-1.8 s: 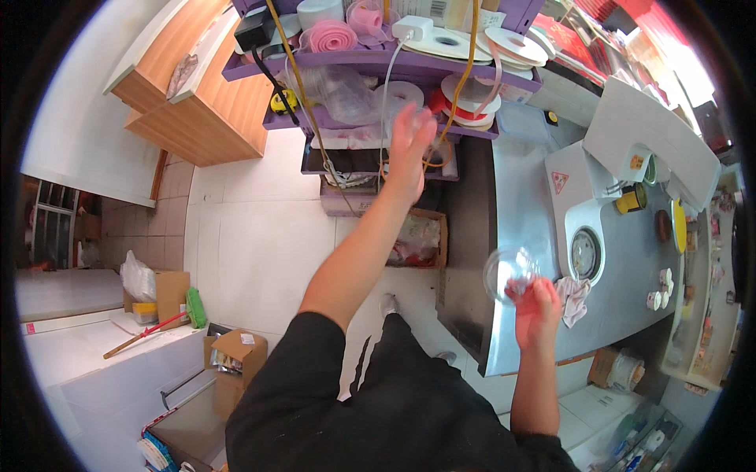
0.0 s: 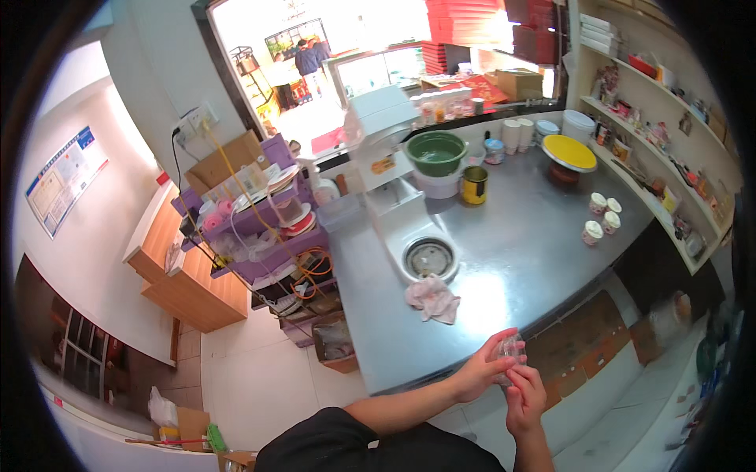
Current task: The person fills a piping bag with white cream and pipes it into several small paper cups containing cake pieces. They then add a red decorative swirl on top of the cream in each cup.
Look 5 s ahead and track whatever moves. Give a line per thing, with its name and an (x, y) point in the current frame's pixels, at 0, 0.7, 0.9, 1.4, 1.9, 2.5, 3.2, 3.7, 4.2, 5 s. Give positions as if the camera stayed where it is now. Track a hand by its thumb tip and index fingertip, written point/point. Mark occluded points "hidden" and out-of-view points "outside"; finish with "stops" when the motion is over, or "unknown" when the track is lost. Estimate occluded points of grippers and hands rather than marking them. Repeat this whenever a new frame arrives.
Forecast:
clear plastic dome lids: (509, 353) (648, 319) (663, 298) (665, 259) (650, 229) (620, 217) (622, 201) stops
red piping bag: hidden hidden hidden hidden hidden hidden (705, 356) (698, 364) (712, 357) (721, 262)
left hand: (508, 357)/(511, 330) (658, 309)/(661, 299) (671, 284)/(671, 278) (671, 247)/(657, 240) (656, 226)/(644, 214) (620, 212)/(608, 209) (679, 302)/(678, 305) (668, 325)/(665, 325) (685, 320)/(685, 321) (720, 257)/(722, 248)
right hand: (501, 383)/(505, 372) (671, 308)/(660, 302) (680, 287)/(667, 282) (680, 248)/(669, 247) (660, 216)/(654, 218) (645, 204)/(649, 201) (704, 364)/(703, 368) (697, 368)/(695, 375) (713, 359)/(712, 356) (720, 264)/(716, 257)

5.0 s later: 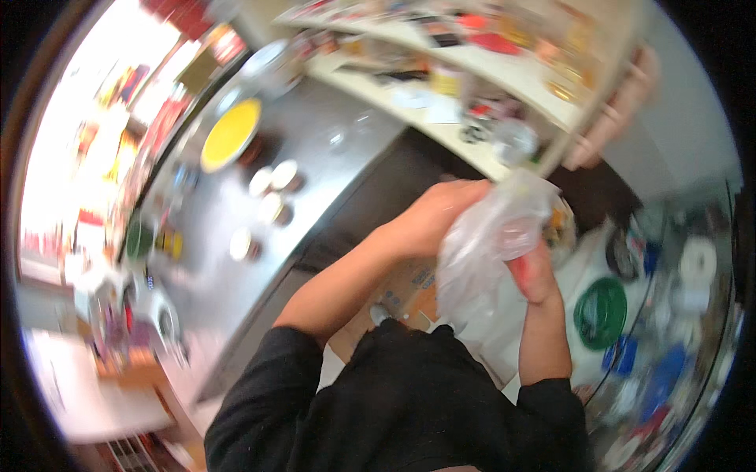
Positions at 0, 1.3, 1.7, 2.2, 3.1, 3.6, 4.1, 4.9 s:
red piping bag: (508, 242) (298, 118) (288, 116) (276, 122) (301, 113) (303, 114) (300, 133) (307, 144)
left hand: (486, 241)/(501, 208) (269, 138)/(265, 139) (255, 130)/(258, 135) (305, 97)/(303, 87) (352, 104)/(348, 109) (303, 130)/(305, 125) (277, 146)/(282, 138) (283, 156)/(291, 150)
right hand: (510, 241)/(499, 218) (324, 84)/(297, 88) (309, 80)/(284, 89) (306, 81)/(282, 94) (309, 79)/(295, 85) (317, 80)/(307, 92) (318, 94)/(311, 110) (321, 102)/(315, 120)

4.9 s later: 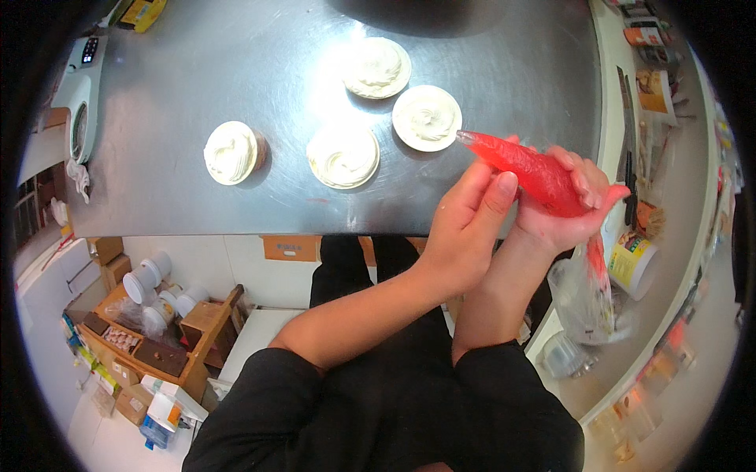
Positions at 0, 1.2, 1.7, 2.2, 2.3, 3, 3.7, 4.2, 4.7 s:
red piping bag: (537, 177) (511, 107) (504, 152) (501, 112) (504, 136) (522, 129) (539, 154) (436, 42) (450, 25)
left hand: (506, 176)/(512, 143) (468, 99)/(515, 89) (461, 143)/(511, 131) (460, 106)/(509, 99) (461, 125)/(509, 117) (474, 120)/(511, 116) (505, 160)/(520, 142) (393, 56)/(435, 29) (422, 38)/(454, 20)
right hand: (626, 193)/(598, 213) (638, 82)/(566, 112) (629, 120)/(556, 161) (630, 68)/(557, 113) (626, 92)/(555, 136) (643, 114)/(583, 136) (635, 153)/(603, 171) outside/(502, 18) outside

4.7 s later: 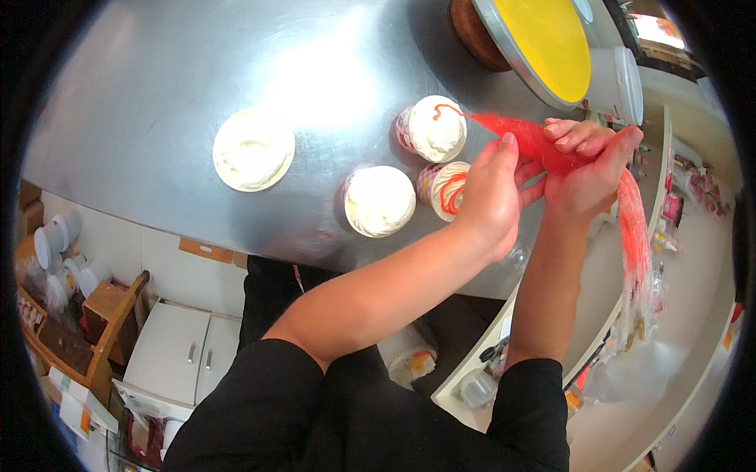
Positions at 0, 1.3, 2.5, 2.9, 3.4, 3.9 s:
red piping bag: (537, 143) (538, 146) (529, 247) (451, 246) (481, 245) (458, 243)
left hand: (508, 135)/(533, 131) (505, 140)/(526, 137) (504, 273)/(512, 232) (412, 246)/(453, 221) (451, 241)/(484, 230) (415, 239)/(459, 221)
right hand: (640, 141)/(588, 151) (639, 131)/(589, 149) (624, 257)/(585, 276) (595, 259)/(514, 277) (607, 259)/(540, 270) (610, 247)/(526, 269)

